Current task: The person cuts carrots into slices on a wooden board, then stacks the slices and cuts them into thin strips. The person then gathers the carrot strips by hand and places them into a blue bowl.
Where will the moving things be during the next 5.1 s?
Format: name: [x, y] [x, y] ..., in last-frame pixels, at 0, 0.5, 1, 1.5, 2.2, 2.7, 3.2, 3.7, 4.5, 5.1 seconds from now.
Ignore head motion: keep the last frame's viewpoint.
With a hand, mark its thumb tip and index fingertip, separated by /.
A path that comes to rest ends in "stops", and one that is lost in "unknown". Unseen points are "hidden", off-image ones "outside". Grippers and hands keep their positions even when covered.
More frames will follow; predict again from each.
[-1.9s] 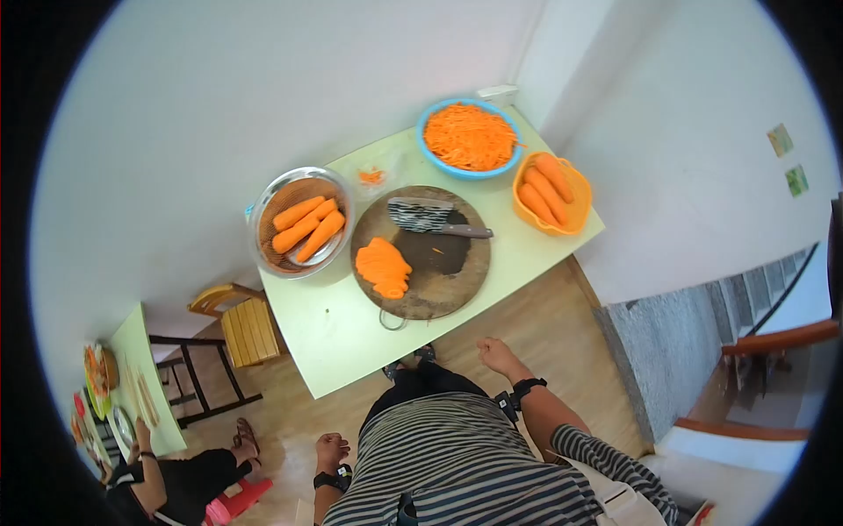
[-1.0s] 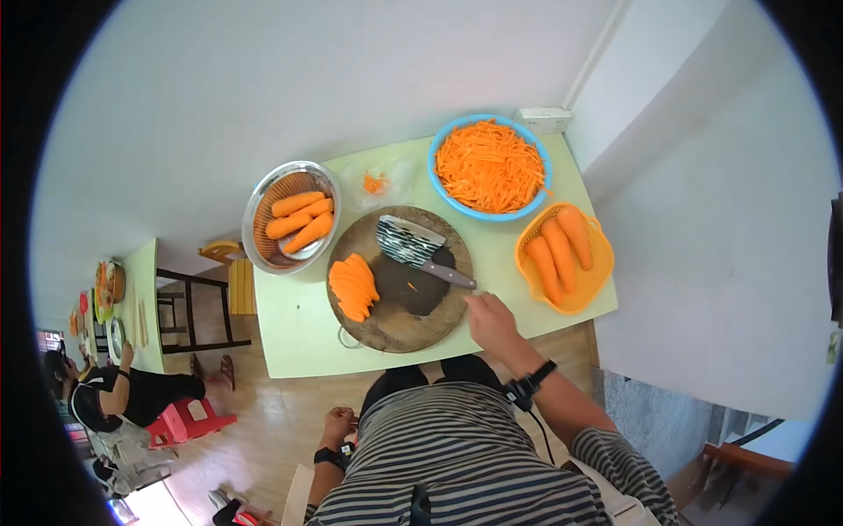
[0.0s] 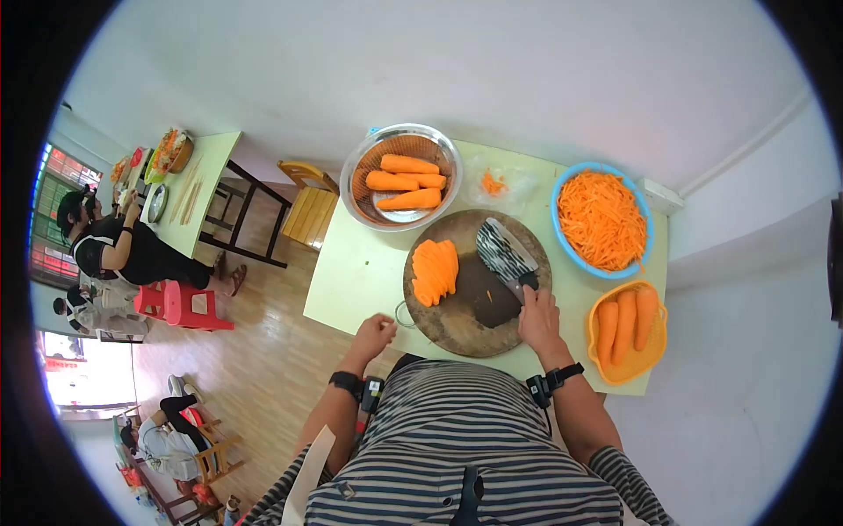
cleaver with patterned blade: [508, 259] [513, 273] [513, 278] [513, 278] [521, 287] [536, 297] [532, 297] [524, 306] [514, 315] [516, 312]
small stack of carrot pieces: [425, 296] [425, 296] [431, 297] [434, 299] [471, 305] [482, 304] [483, 304] [485, 304] [501, 301] [503, 300]
left hand: [395, 325]/[391, 323] [428, 297]/[412, 279] [428, 298]/[417, 297] [427, 297]/[420, 296] [473, 301]/[467, 298] [476, 298]/[474, 292] [476, 298]/[473, 293] [479, 305]/[473, 299] [492, 305]/[489, 300] [498, 310]/[498, 304]
right hand: [524, 309]/[525, 289] [522, 328]/[525, 306] [520, 335]/[525, 313] [522, 335]/[528, 311] [530, 334]/[537, 321] [542, 344]/[544, 341] [542, 345]/[544, 341] [535, 347]/[536, 341] [532, 348]/[532, 350] [528, 345]/[528, 334]

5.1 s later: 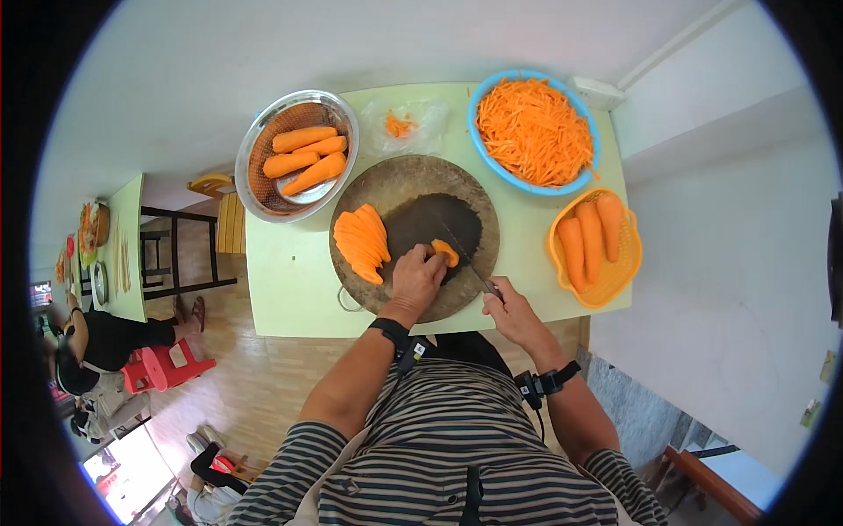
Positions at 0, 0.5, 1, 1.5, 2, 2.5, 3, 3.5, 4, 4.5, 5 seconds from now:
cleaver with patterned blade: [465, 258] [452, 269] [458, 276] [451, 266] [449, 264] [451, 266] [452, 267] [448, 265] stops
right hand: [487, 296]/[485, 281] [470, 317]/[472, 293] [477, 323]/[481, 301] [471, 307]/[473, 285] [469, 306]/[472, 287] [470, 308]/[474, 288] [472, 310]/[476, 290] [467, 308]/[471, 286] stops

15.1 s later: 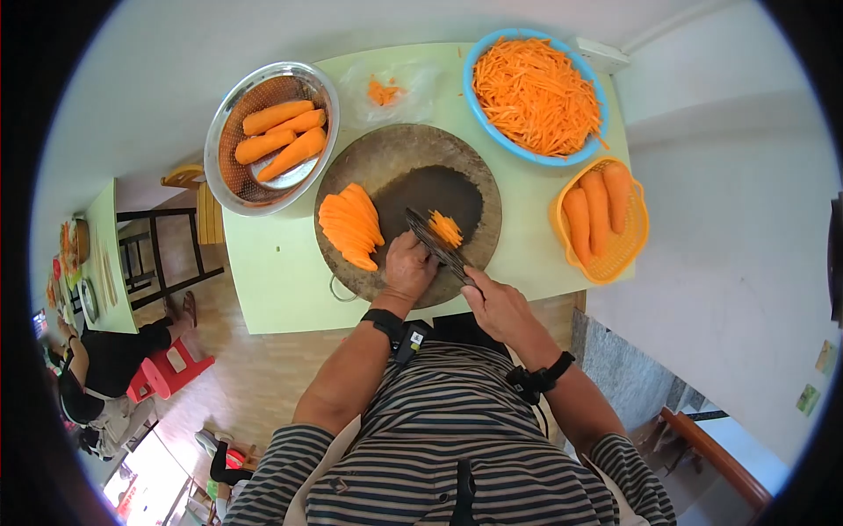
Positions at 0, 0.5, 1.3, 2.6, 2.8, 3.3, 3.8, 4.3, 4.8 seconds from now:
cleaver with patterned blade: [439, 245] [437, 245] [442, 250] [447, 243] [454, 236] [447, 246] [449, 261] [457, 247] [471, 250]
left hand: [432, 255]/[435, 244] [433, 257]/[436, 244] [433, 254]/[432, 246] [436, 248]/[433, 246] [436, 246]/[433, 242] [414, 249]/[413, 241] [460, 282]/[455, 257] [397, 224]/[388, 209] [418, 229]/[455, 237]
right hand: [469, 290]/[472, 271] [468, 290]/[471, 271] [469, 292]/[472, 274] [474, 281]/[474, 267] [485, 276]/[480, 268] [479, 291]/[482, 270] [473, 307]/[483, 286] [489, 306]/[489, 288] [510, 278]/[493, 285]

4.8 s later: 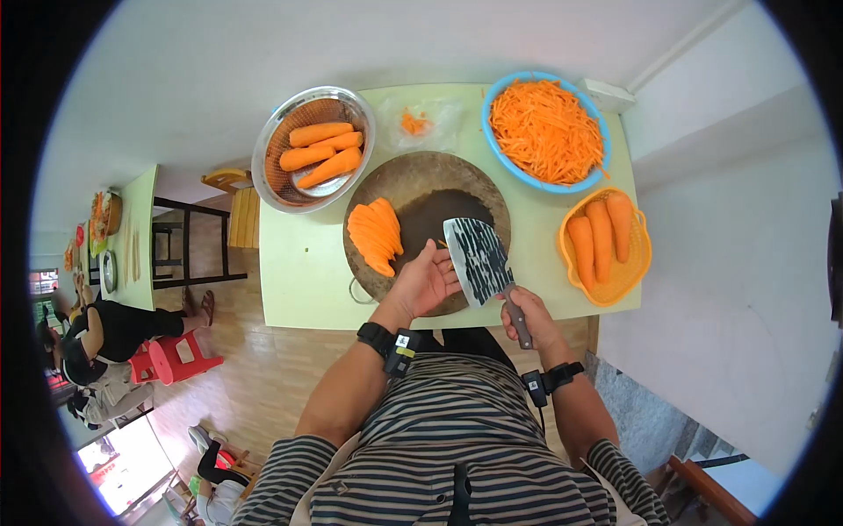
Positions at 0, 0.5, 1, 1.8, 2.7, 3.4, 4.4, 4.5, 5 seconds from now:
cleaver with patterned blade: [479, 263] [509, 254] [494, 256] [486, 250] [583, 129] [638, 195] [496, 233] [492, 235] [491, 240]
small stack of carrot pieces: [461, 247] [461, 247] [462, 246] [472, 235] [564, 128] hidden hidden hidden hidden
left hand: [433, 238]/[465, 249] [437, 252]/[438, 243] [472, 267]/[441, 231] [446, 218]/[428, 189] [409, 240]/[413, 231] [547, 149]/[540, 118] [372, 261]/[360, 257] [378, 262]/[362, 255] [380, 263]/[369, 262]
right hand: [513, 290]/[498, 297] [532, 285]/[520, 289] [514, 284]/[511, 290] [508, 282]/[500, 292] [580, 166]/[590, 157] [636, 255]/[629, 246] [522, 275]/[519, 273] [519, 276]/[517, 274] [514, 281]/[513, 278]

